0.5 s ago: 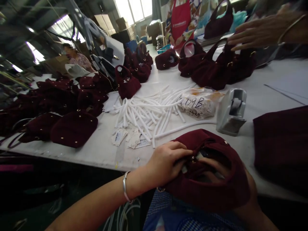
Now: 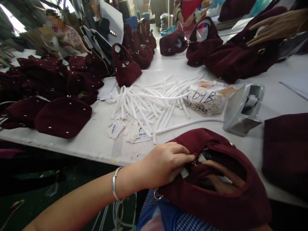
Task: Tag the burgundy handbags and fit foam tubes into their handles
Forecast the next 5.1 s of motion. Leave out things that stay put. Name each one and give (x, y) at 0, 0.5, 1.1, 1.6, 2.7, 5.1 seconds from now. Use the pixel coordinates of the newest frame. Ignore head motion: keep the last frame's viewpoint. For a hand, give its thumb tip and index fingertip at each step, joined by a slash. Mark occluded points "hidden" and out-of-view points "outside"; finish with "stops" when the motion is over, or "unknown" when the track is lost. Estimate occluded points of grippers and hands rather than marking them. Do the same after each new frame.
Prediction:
small burgundy handbag: (214, 180) (197, 162) (182, 160) (182, 160) (188, 165) (212, 133)
left hand: (187, 163)/(197, 159) (185, 159)/(193, 154) (186, 145)/(183, 134) (186, 152)/(183, 148) (185, 164)/(194, 169) (198, 110)/(196, 99)

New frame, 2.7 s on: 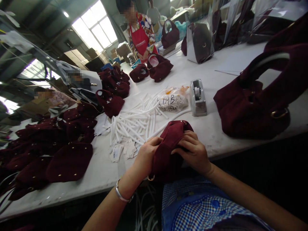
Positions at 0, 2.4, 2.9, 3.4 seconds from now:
small burgundy handbag: (171, 151) (175, 121) (173, 125) (170, 129)
white foam tube: hidden hidden (150, 107) (128, 92)
left hand: (163, 149)/(170, 150) (162, 111)/(160, 105) (147, 113)/(147, 107) (133, 98)/(135, 98)

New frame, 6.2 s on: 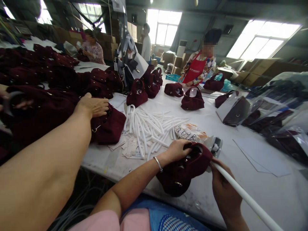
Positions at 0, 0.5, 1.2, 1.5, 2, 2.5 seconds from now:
small burgundy handbag: (183, 168) (182, 170) (189, 167) (187, 165) (184, 165) (188, 167)
white foam tube: (245, 196) (206, 200) (205, 168) (210, 160) (202, 157) (196, 150)
left hand: (193, 151)/(196, 144) (204, 152)/(200, 158) (196, 155)/(196, 156) (193, 180)/(192, 164) (189, 175)/(189, 161) (203, 157)/(197, 148)
right hand: (212, 167)/(213, 159) (205, 167)/(201, 158) (197, 176)/(191, 170) (201, 166)/(197, 160) (193, 170)/(186, 169) (196, 170)/(185, 164)

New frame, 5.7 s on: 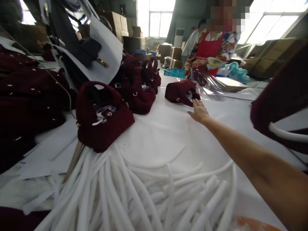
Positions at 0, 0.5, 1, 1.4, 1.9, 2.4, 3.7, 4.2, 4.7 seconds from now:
right hand: (188, 112)/(193, 100) (190, 91)/(192, 91) unknown

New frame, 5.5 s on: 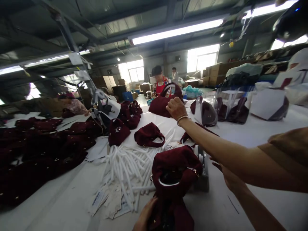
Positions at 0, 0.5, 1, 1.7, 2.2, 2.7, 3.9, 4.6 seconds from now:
small burgundy handbag with plastic stuffing: (169, 215) outside stops
larger burgundy handbag with foam-lined handle: (176, 168) (176, 168) (178, 165) (230, 192) (231, 205) (246, 223) outside outside
left hand: (157, 223)/(159, 200) (149, 173)/(149, 168) (161, 161)/(157, 153) (164, 153)/(172, 148) (165, 155)/(176, 153) (181, 161)/(191, 163) (227, 207)/(218, 188) (231, 201)/(225, 186)
right hand: (176, 123)/(176, 122) (147, 136)/(147, 140) (201, 159)/(200, 151) outside outside outside outside outside

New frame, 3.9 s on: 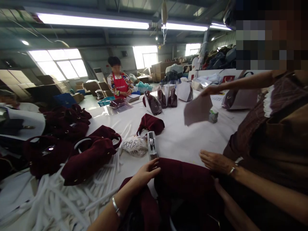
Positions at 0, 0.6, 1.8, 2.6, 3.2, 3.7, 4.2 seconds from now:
small burgundy handbag with plastic stuffing: (140, 209) (140, 209) (140, 209) (140, 209) (127, 219) (122, 222) (122, 225)
larger burgundy handbag with foam-lined handle: (185, 187) (190, 184) (184, 161) (171, 136) stops
left hand: (163, 168)/(161, 158) (164, 162)/(163, 154) (156, 185)/(161, 177) (60, 184)/(60, 180) outside/(89, 218) (107, 219)/(106, 193) (122, 220)/(119, 188)
right hand: (206, 163)/(202, 166) (202, 157)/(198, 157) (187, 148)/(186, 144) unknown

